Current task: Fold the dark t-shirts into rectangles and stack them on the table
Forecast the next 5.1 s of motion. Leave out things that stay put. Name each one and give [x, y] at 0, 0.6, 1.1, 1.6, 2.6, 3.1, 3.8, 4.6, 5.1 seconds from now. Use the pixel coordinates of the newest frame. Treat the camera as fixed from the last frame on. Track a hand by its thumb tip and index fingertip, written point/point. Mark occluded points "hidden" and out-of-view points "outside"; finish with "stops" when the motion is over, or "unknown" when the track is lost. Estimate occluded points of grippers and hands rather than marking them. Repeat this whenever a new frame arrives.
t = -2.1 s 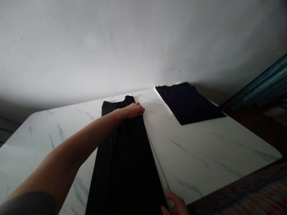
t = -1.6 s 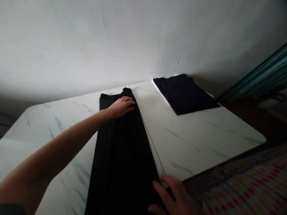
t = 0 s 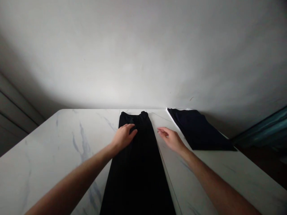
black garment: [137, 167] [136, 146] [136, 147] [137, 149] [137, 153] [136, 154] [137, 155] [139, 159] [139, 160]
left hand: [137, 131]/[136, 127] [134, 119]/[134, 119] [130, 123]/[127, 119] [137, 121]/[131, 116] [133, 123]/[127, 120] [135, 129]/[135, 122] [133, 137]/[137, 133] unknown
right hand: [159, 132]/[156, 130] [143, 112]/[142, 113] [143, 113]/[143, 111] [143, 113]/[143, 111] [143, 114]/[144, 110] [143, 114]/[144, 110] [143, 114]/[144, 110] [145, 113]/[144, 111] [139, 114]/[140, 116]

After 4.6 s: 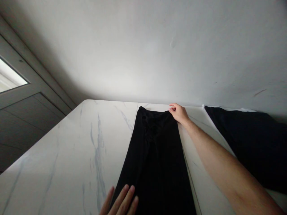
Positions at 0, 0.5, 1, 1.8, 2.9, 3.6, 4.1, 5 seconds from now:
black garment: [156, 164] [157, 168] [151, 179] [151, 162] [150, 163] stops
right hand: [169, 109]/[168, 106] [161, 111]/[162, 114] [152, 130]/[148, 128] [148, 136]/[141, 137] [152, 134]/[146, 128] [154, 133]/[149, 130] [154, 135]/[149, 127] [149, 136]/[143, 135]

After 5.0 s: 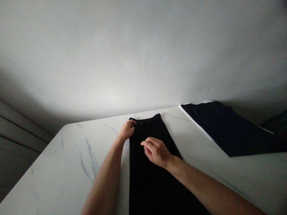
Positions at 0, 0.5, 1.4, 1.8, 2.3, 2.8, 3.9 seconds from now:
black garment: [154, 174] [154, 175] [155, 175] [154, 166] [151, 156] [154, 159] [156, 162]
left hand: [132, 130]/[136, 125] [131, 133]/[138, 129] [149, 132]/[149, 125] [157, 115]/[155, 114] [156, 116]/[159, 115] [158, 113]/[161, 112] [131, 120]/[131, 120]
right hand: [146, 145]/[141, 146] [146, 148]/[141, 148] [148, 142]/[142, 141] [166, 127]/[169, 129] [166, 129]/[167, 129] [167, 128]/[168, 128] [157, 115]/[156, 115]

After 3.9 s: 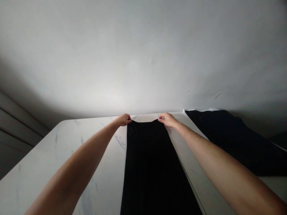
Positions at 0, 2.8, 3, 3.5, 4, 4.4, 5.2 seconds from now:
black garment: [153, 170] outside outside [156, 189] [155, 183] [156, 188] [156, 187]

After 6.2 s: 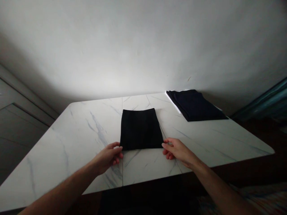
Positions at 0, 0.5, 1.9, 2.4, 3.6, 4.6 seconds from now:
black garment: [141, 130] [141, 130] [139, 142] [141, 144] [142, 145] [140, 141]
left hand: [125, 146]/[122, 145] [123, 141]/[122, 144] [132, 134]/[127, 125] [136, 128]/[136, 121] [131, 123]/[130, 117] [129, 140]/[127, 130]
right hand: [162, 144]/[161, 144] [160, 140]/[162, 143] [142, 140]/[148, 127] [139, 131]/[144, 121] [143, 124]/[145, 115] [144, 141]/[147, 128]

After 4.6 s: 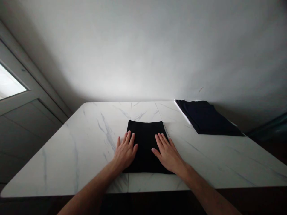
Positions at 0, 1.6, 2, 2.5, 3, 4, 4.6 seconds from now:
black garment: [146, 148] [147, 150] [147, 149] [189, 133] [250, 117] [207, 121] [203, 122]
left hand: [136, 145]/[135, 134] [132, 123]/[129, 121] [137, 124]/[133, 125] [183, 119]/[179, 119] [232, 95]/[230, 97] [207, 109]/[206, 104] [201, 107]/[195, 103]
right hand: [152, 148]/[155, 135] [156, 125]/[158, 123] [156, 124]/[158, 123] [211, 119]/[209, 116] [274, 92]/[276, 88] [207, 107]/[206, 102] [202, 106]/[202, 102]

